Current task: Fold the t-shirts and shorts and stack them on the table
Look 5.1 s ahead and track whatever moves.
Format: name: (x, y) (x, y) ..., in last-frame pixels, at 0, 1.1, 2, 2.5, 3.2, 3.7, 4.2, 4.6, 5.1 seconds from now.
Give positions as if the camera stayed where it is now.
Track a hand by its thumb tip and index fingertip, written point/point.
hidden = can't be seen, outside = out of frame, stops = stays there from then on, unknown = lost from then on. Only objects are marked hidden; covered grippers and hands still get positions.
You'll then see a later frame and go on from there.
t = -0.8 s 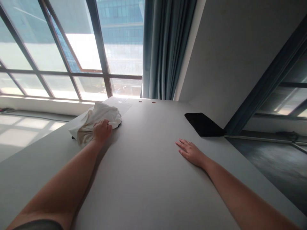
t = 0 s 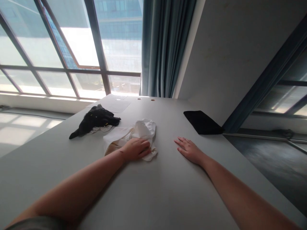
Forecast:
white t-shirt: (132, 137) (131, 138) (138, 140) (154, 150) (150, 166) (161, 161) (161, 161) stops
left hand: (150, 150)/(147, 149) (116, 127)/(113, 128) (131, 133)/(130, 129) (146, 151)/(151, 139) (133, 135)/(135, 131) (132, 139)/(137, 134) (131, 139)/(134, 136) (128, 129)/(127, 127) (126, 128)/(123, 129)
right hand: (178, 148)/(174, 141) (179, 148)/(175, 141) (179, 149)/(175, 141) (175, 147)/(170, 148) (164, 164)/(165, 170) (184, 142)/(183, 147) (179, 144)/(178, 149) stops

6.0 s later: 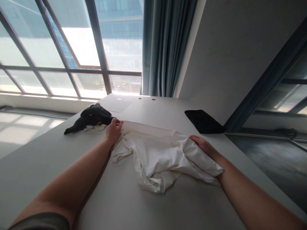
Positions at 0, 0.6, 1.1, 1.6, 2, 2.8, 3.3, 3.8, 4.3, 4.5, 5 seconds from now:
white t-shirt: (161, 153) (163, 155) (158, 152) (159, 147) (161, 148) (173, 160) (172, 161) (166, 156) (164, 154) (166, 156) (147, 177)
left hand: (121, 123)/(120, 122) (154, 154)/(160, 151) (148, 151)/(154, 145) (168, 174)/(172, 165) (163, 173)/(165, 168) (139, 156)/(140, 163) (148, 162)/(150, 160) (157, 175)/(158, 175) (152, 164)/(151, 160) (147, 163)/(154, 162) unknown
right hand: (189, 136)/(188, 140) (185, 138)/(186, 140) (177, 145)/(179, 149) (179, 144)/(175, 142) (177, 144)/(176, 146) (206, 130)/(205, 134) (201, 129)/(199, 130) (180, 146)/(176, 142) (180, 147)/(176, 143) (180, 147)/(177, 143) (158, 204)/(164, 206)

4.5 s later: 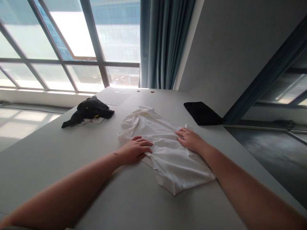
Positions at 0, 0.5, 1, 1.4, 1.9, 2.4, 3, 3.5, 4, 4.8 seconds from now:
white t-shirt: (164, 147) (145, 166) (149, 172) (154, 169) (153, 159) (148, 158) (151, 166) (147, 165) (143, 162) (144, 158)
right hand: (178, 138)/(175, 134) (155, 190)/(161, 192) (161, 154)/(158, 155) (175, 147)/(170, 141) (182, 146)/(186, 147) (160, 216)/(161, 219) (169, 137)/(166, 135) (178, 134)/(178, 134) (171, 138)/(167, 132) unknown

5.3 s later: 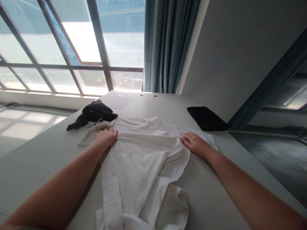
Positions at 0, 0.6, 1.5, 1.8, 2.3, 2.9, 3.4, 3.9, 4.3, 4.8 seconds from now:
white t-shirt: (146, 163) (151, 164) (158, 165) stops
left hand: (118, 131)/(114, 128) (131, 139)/(132, 132) (154, 172)/(163, 163) (163, 186)/(172, 174) (133, 136)/(132, 130) (110, 130)/(106, 127) (97, 131)/(96, 130) unknown
right hand: (185, 139)/(182, 136) (195, 138)/(197, 143) (182, 139)/(181, 132) (186, 138)/(184, 132) (177, 142)/(175, 135) (189, 137)/(190, 132) stops

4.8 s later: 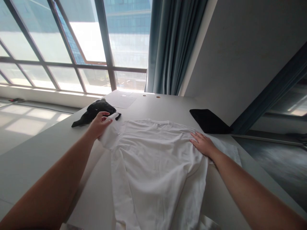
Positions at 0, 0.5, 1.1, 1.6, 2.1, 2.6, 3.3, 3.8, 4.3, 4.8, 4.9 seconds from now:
white t-shirt: (160, 164) (161, 165) (160, 165) (159, 164) (159, 164) (159, 159) (162, 164) (161, 170) (160, 171) (157, 168) (157, 168)
left hand: (114, 121)/(110, 115) (133, 134)/(134, 130) (132, 135)/(132, 130) unknown
right hand: (191, 139)/(191, 134) (191, 139)/(191, 134) (201, 142)/(202, 136) (217, 145)/(222, 141) (180, 131)/(182, 127) (177, 129)/(179, 124) (215, 151)/(221, 146) (232, 154)/(232, 152) (229, 138)/(225, 131) (166, 142)/(168, 134) (167, 143)/(169, 135)

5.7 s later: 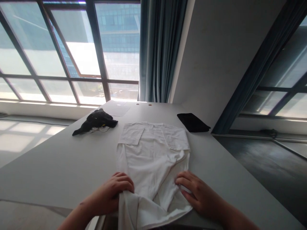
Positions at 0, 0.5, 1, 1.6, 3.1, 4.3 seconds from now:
white t-shirt: (153, 166) (153, 171) (156, 175) (156, 173) (157, 165) (156, 150)
left hand: (129, 199)/(133, 198) (110, 206)/(111, 201) (90, 200)/(89, 199) (120, 182)/(127, 169) (135, 142)/(135, 136) (134, 125)/(134, 122)
right hand: (182, 192)/(176, 188) (193, 195)/(189, 197) (228, 211)/(224, 210) (202, 187)/(201, 189) (175, 142)/(175, 135) (174, 124)/(172, 122)

